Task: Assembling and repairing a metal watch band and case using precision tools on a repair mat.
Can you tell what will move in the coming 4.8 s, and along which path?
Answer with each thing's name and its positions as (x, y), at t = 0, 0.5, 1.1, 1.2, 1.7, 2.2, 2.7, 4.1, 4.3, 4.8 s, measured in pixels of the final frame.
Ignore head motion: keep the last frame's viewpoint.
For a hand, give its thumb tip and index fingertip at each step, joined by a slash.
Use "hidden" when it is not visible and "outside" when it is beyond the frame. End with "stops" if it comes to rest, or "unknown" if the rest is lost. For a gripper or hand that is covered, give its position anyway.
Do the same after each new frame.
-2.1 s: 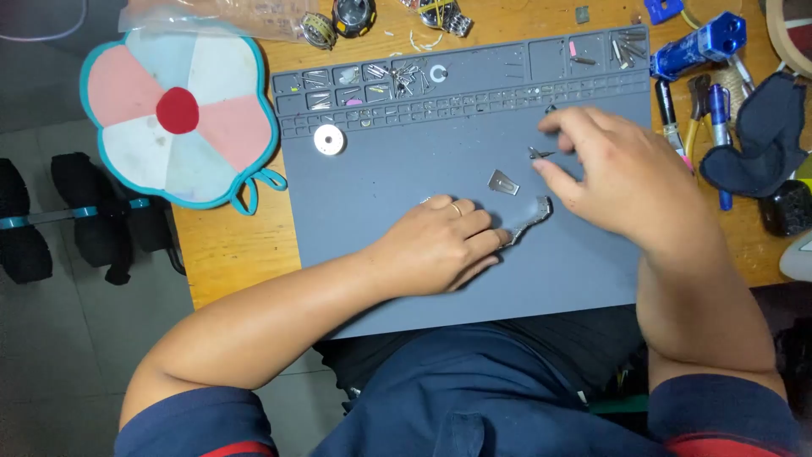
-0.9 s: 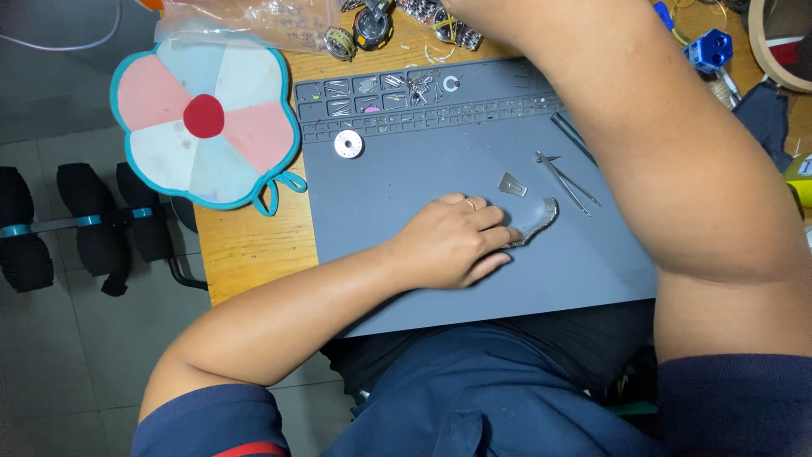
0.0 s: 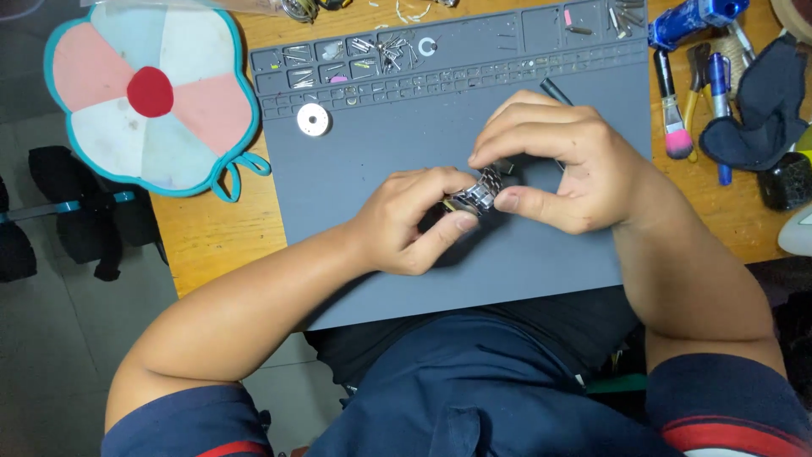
metal wristwatch with yellow rubber band: (464, 202) (445, 177) (438, 161) (436, 163) (433, 175) (427, 174) (451, 152) (436, 170) (438, 175) (443, 187)
small dark pin pusher tool: hidden hidden hidden hidden hidden hidden hidden (554, 130) (544, 134) (516, 156)
left hand: (468, 217)/(473, 193) (479, 196)/(479, 153) (470, 181)/(470, 130) (472, 182)/(471, 134) (473, 184)/(466, 145) (467, 182)/(461, 155) (456, 158)/(470, 162) (430, 150)/(477, 153) (438, 149)/(482, 166) (450, 158)/(482, 190)
right hand: (491, 198)/(476, 167) (504, 178)/(501, 130) (509, 142)/(508, 117) (510, 147)/(506, 118) (508, 163)/(505, 133) (500, 168)/(495, 138) (512, 121)/(503, 112) (550, 130)/(543, 117) (539, 135)/(539, 128) (536, 115)/(526, 100)

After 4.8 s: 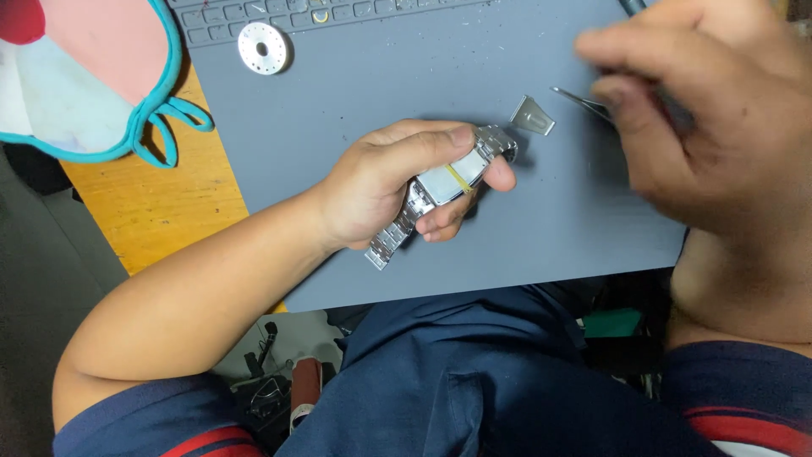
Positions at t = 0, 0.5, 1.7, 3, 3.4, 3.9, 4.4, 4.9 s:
metal wristwatch with yellow rubber band: (453, 178) (445, 177) (450, 189) (457, 193) (461, 197) (464, 168) (463, 172) (444, 194)
small dark pin pusher tool: (557, 113) (499, 167) (524, 173) (509, 179) (506, 179) (512, 185) (518, 196) (579, 167)
left hand: (466, 138)/(509, 183) (465, 137)/(487, 181) (453, 138)/(497, 170) (451, 148)/(491, 179) (455, 160)/(497, 182) (479, 192)/(516, 185) (483, 197)/(521, 177) (491, 199)/(494, 191)
right hand: (605, 67)/(593, 40) (502, 172)/(506, 180) (522, 195)/(546, 182) (507, 196)/(525, 195) (509, 197)/(521, 192) (516, 204)/(531, 196) (500, 209)/(542, 196) (553, 166)/(602, 181)

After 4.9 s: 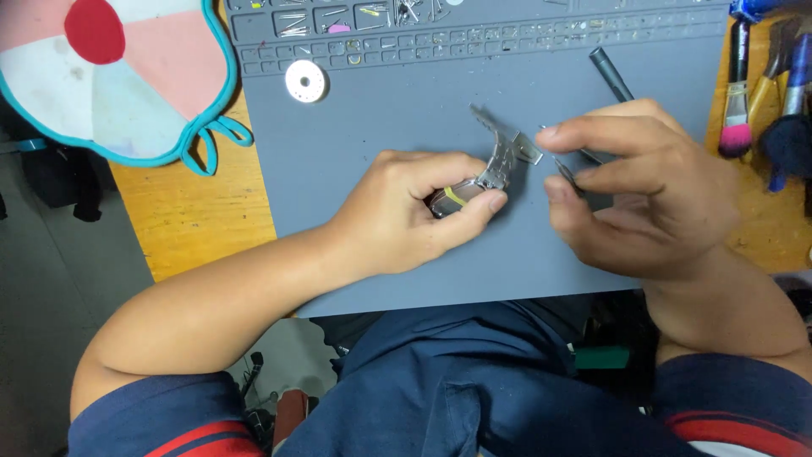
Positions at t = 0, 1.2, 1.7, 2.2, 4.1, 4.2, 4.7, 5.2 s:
metal wristwatch with yellow rubber band: (457, 197) (478, 152) (475, 163) (471, 172) (472, 127) (469, 115) (469, 124) (475, 135)
small dark pin pusher tool: (568, 176) hidden hidden hidden hidden hidden (568, 125) (613, 121)
left hand: (497, 201)/(499, 195) (468, 183)/(459, 169) (461, 184)/(445, 178) (473, 178)/(442, 185) (462, 121)/(475, 118) (457, 115)/(473, 101) (455, 137)/(477, 104) (470, 151)/(485, 115)
right hand: (547, 177)/(587, 187) (484, 173)/(495, 174) (487, 172)/(499, 168) (498, 171)/(508, 156) (590, 39)/(571, 30) (561, 76)/(548, 67) (513, 145)/(533, 151) (544, 152)/(567, 142)

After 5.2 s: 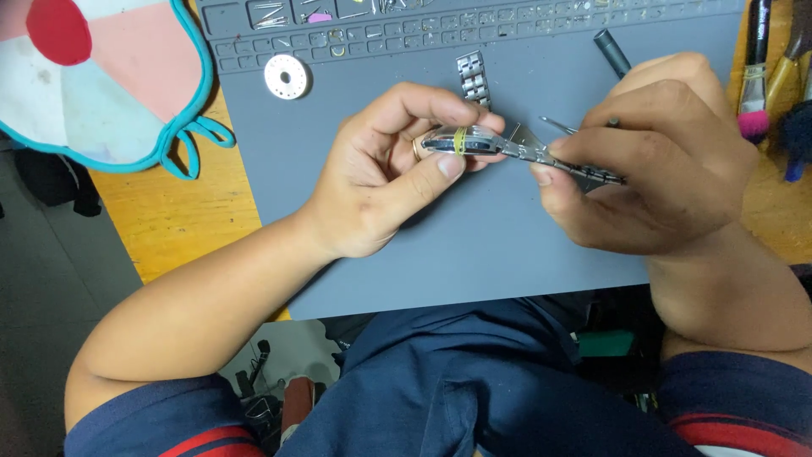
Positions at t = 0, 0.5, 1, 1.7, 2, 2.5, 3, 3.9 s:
metal wristwatch with yellow rubber band: (462, 141) (463, 154) (452, 144) (436, 180) (414, 164) (446, 234) (452, 239) (420, 190)
steel link band section: (473, 80) (473, 80) (473, 80) (473, 80) (473, 80) (474, 103) (461, 83) (485, 69)
small dark pin pusher tool: (613, 123) (622, 126) (614, 108) (614, 150) (533, 161) hidden hidden (542, 149)
left hand: (456, 159)/(471, 120) (459, 173)/(468, 137) (456, 169)/(472, 103) (450, 182)/(464, 183) (419, 183)/(431, 182) (425, 241)/(456, 254) (428, 246)/(463, 259) (437, 193)/(444, 194)
right hand: (537, 157)/(562, 146) (547, 164)/(565, 147) (516, 178)/(556, 127) (549, 169)/(550, 162) (507, 214)/(517, 189) (504, 108)/(453, 104) (490, 74)/(485, 70) (513, 175)/(512, 172)

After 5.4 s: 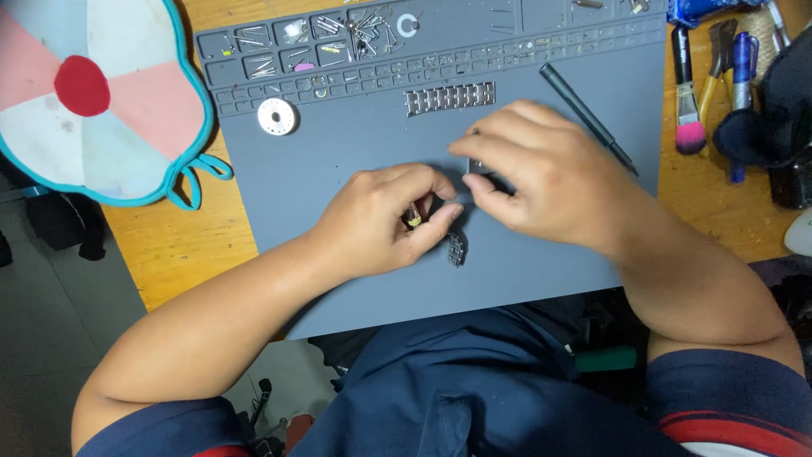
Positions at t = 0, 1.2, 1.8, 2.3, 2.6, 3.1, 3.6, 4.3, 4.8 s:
metal wristwatch with yellow rubber band: (415, 216) (414, 203) (397, 186) (397, 191) (389, 183) (444, 254) (443, 257) (442, 261) (420, 206)
folding metal watch clasp: (478, 166) (466, 184) (470, 167) (471, 177) (479, 147) (473, 127) (348, 113) (315, 115) (348, 106)
small dark pin pusher tool: hidden hidden (493, 111) (491, 108) hidden hidden hidden hidden (521, 75)
left hand: (454, 212)/(447, 202) (460, 204)/(457, 174) (449, 188)/(445, 154) (451, 201)/(447, 160) (442, 179)/(431, 142) (476, 257)/(469, 239) (476, 267)/(471, 253) (472, 263)/(464, 254) (442, 213)/(459, 208)
right hand: (475, 166)/(461, 148) (461, 180)/(487, 162) (467, 192)/(479, 147) (470, 204)/(472, 143) (468, 159)/(471, 134) (460, 124)/(458, 108) (358, 122)/(352, 99) (332, 123)/(320, 107) (501, 87)/(512, 65)

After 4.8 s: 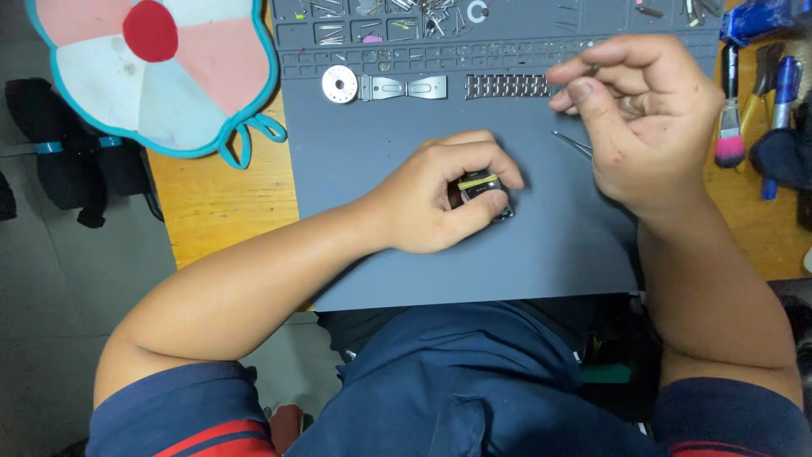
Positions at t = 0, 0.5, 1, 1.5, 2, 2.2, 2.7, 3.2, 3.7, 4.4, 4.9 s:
metal wristwatch with yellow rubber band: (477, 187) (500, 154) (488, 144) (477, 143) (478, 143) (476, 146) (483, 149) (484, 157) stops
left hand: (499, 194)/(515, 192) (494, 169)/(514, 163) (490, 161)/(498, 146) (483, 156)/(489, 140) (484, 158)/(490, 144) (486, 160)/(491, 145) (490, 164)/(492, 141) (493, 172)/(498, 145) (495, 177)/(495, 148) stops
right hand: (570, 79)/(586, 58) (528, 163)/(516, 154) (550, 129)/(549, 130) (520, 150)/(518, 150) (517, 148)/(515, 148) (512, 151)/(512, 147) (522, 149)/(520, 152) (515, 159)/(527, 164) (501, 187)/(535, 162) (516, 167)/(535, 168) (516, 173)/(527, 161)

